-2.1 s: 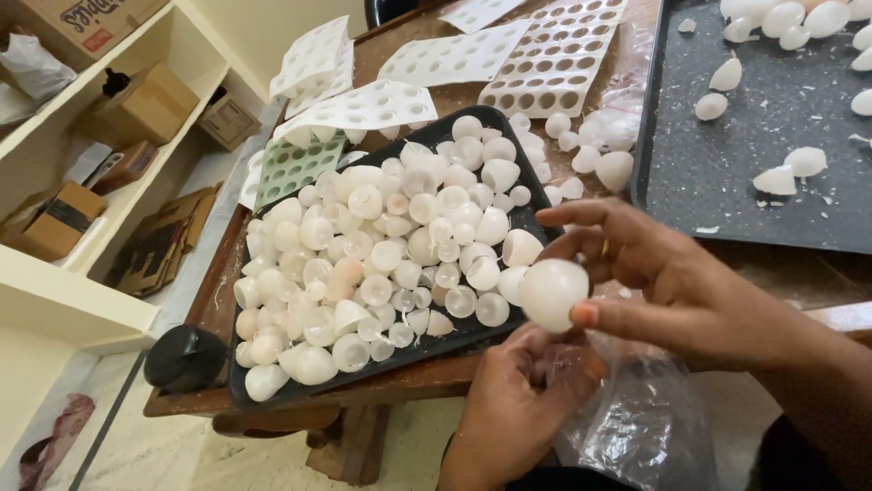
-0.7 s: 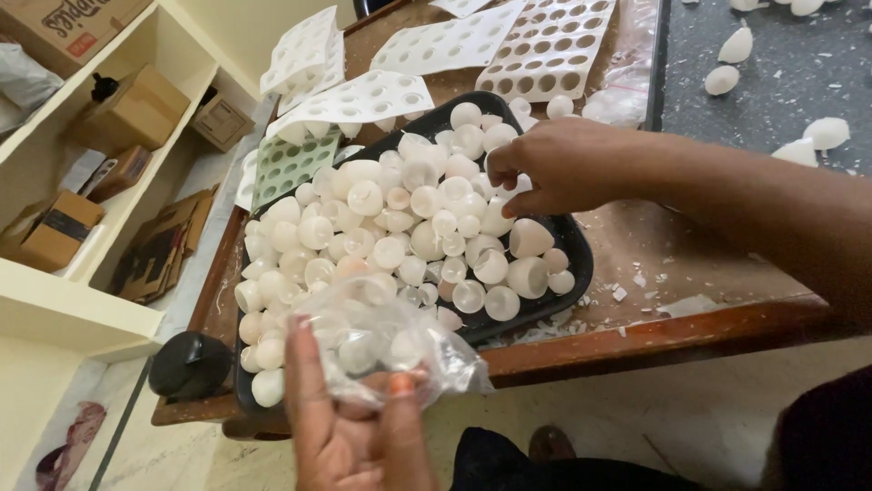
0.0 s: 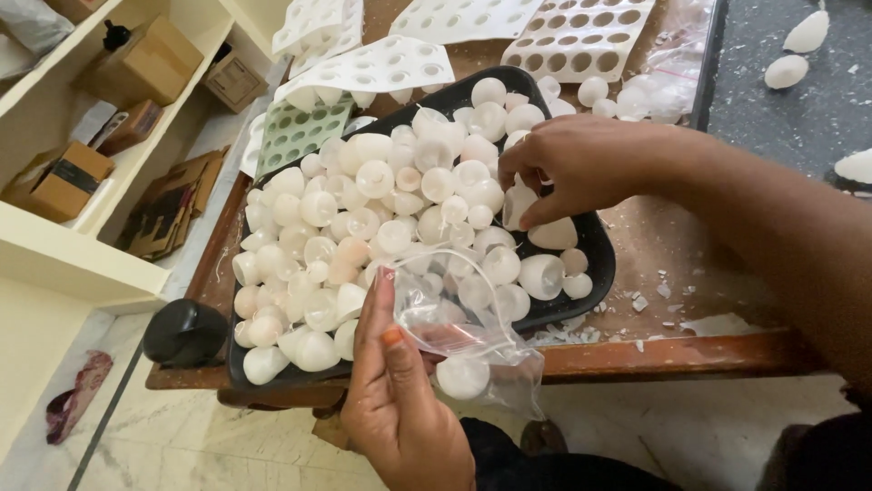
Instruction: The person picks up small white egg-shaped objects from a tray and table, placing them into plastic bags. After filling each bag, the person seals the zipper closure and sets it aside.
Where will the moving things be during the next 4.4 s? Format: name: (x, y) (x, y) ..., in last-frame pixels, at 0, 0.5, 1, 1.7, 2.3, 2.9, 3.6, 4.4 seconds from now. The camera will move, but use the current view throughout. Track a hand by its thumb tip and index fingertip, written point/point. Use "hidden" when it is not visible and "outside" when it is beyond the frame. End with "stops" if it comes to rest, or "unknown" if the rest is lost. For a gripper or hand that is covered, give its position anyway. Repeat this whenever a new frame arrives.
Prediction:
clear zip bag: (463, 327) (473, 336) (478, 339) (501, 377) (458, 348) (401, 321) (466, 339) (518, 359)
large white egg-shaped shell: (520, 205) (519, 198) (523, 193) (447, 318) (481, 375) (455, 352) hidden hidden
large pinkish egg-shaped shell: (553, 232) (553, 232) (553, 232) (553, 232) (553, 232) (559, 235) (420, 294) (482, 320)
left hand: (398, 330)/(382, 279) (430, 336)/(393, 283) (442, 335)/(404, 283) (468, 355)/(409, 276) (439, 395)/(375, 296) (403, 356)/(310, 311) (462, 353)/(369, 289) (512, 374)/(402, 294)
right hand: (525, 230)/(514, 188) (507, 218)/(522, 180) (536, 200)/(515, 170) (493, 332)/(447, 286) (495, 226)/(505, 212) (542, 243)/(575, 211) (472, 307)/(435, 268) (539, 358)/(505, 329)

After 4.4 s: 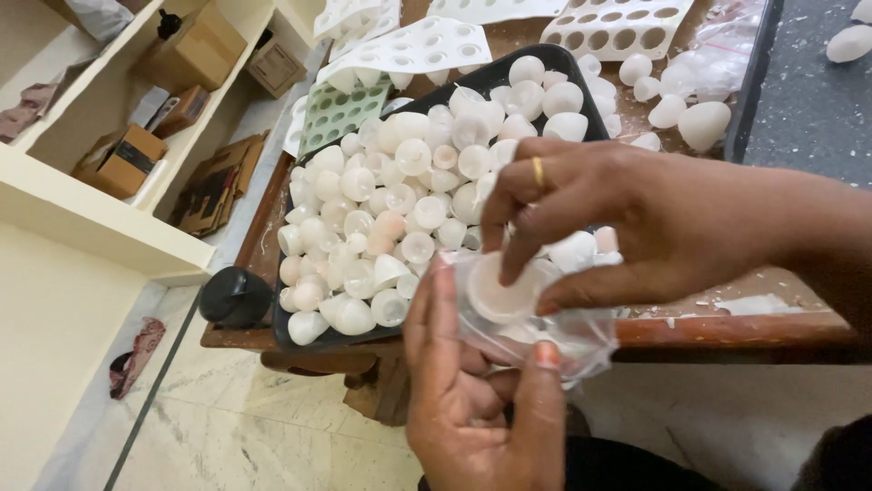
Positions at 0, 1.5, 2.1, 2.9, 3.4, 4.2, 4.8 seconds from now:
clear zip bag: (538, 327) (672, 286) (588, 275) (656, 244) (672, 252) (691, 259) (670, 257)
large pinkish egg-shaped shell: (504, 286) (716, 333) (668, 282) (617, 296) (634, 303) (630, 300) (616, 298)
white egg-shaped shell: (565, 128) (565, 128) (565, 128) (565, 128) (565, 128) (555, 125) (648, 82)
left hand: (533, 341)/(425, 263) (723, 368)/(668, 270) (663, 320)/(621, 251) (652, 305)/(606, 242) (695, 337)/(615, 241) (687, 320)/(638, 258) (676, 320)/(624, 252)
right hand: (559, 328)/(526, 298) (747, 211)/(702, 217) (678, 336)/(646, 250) (705, 317)/(667, 240) (756, 318)/(696, 220) (565, 165)/(534, 122) (644, 78)/(590, 14)

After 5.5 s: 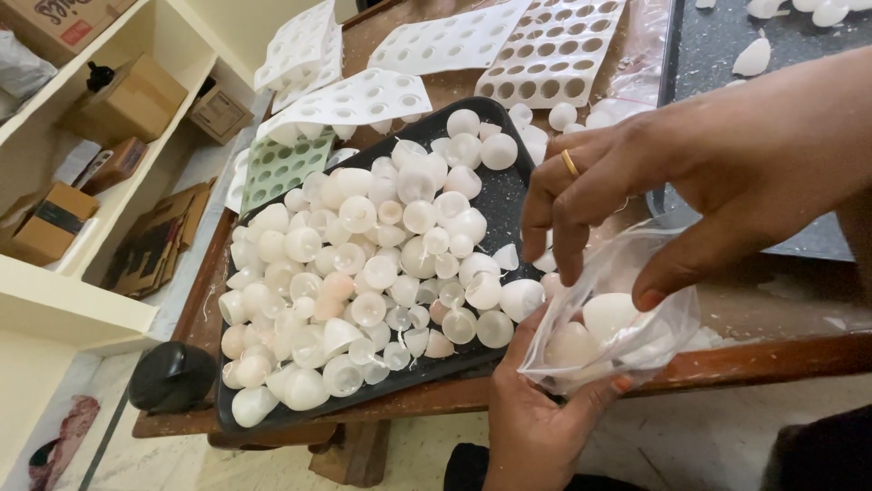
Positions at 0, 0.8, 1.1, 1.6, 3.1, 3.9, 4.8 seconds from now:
clear zip bag: (613, 314) (647, 298) (646, 295) (612, 290) (651, 311) (641, 317) (635, 314)
large pinkish egg-shaped shell: (570, 351) (590, 355) (594, 353) (581, 348) (589, 360) stops
white egg-shaped shell: (613, 318) (648, 318) (646, 318) (638, 316) (654, 327) (646, 324) (643, 323)
pale pink egg-shaped shell: (463, 181) (463, 181) (493, 188) hidden (494, 192) stops
medium white egg-shaped shell: (499, 151) (502, 155) (504, 157) (516, 172) (510, 220) stops
small white egg-shaped shell: (545, 259) (545, 259) (545, 259) (545, 259) (531, 252) (707, 269) (681, 266)
left hand: (631, 375)/(582, 305) (643, 376)/(588, 298) (647, 375)/(589, 296) (631, 365)/(580, 293) (640, 391)/(611, 315) (636, 385)/(603, 313) (637, 382)/(601, 310)
right hand: (656, 315)/(572, 280) (515, 179)/(457, 144) (507, 193)/(473, 148) (525, 204)/(493, 163) (558, 255)/(518, 244) (716, 293)/(682, 257) (706, 296)/(676, 246)

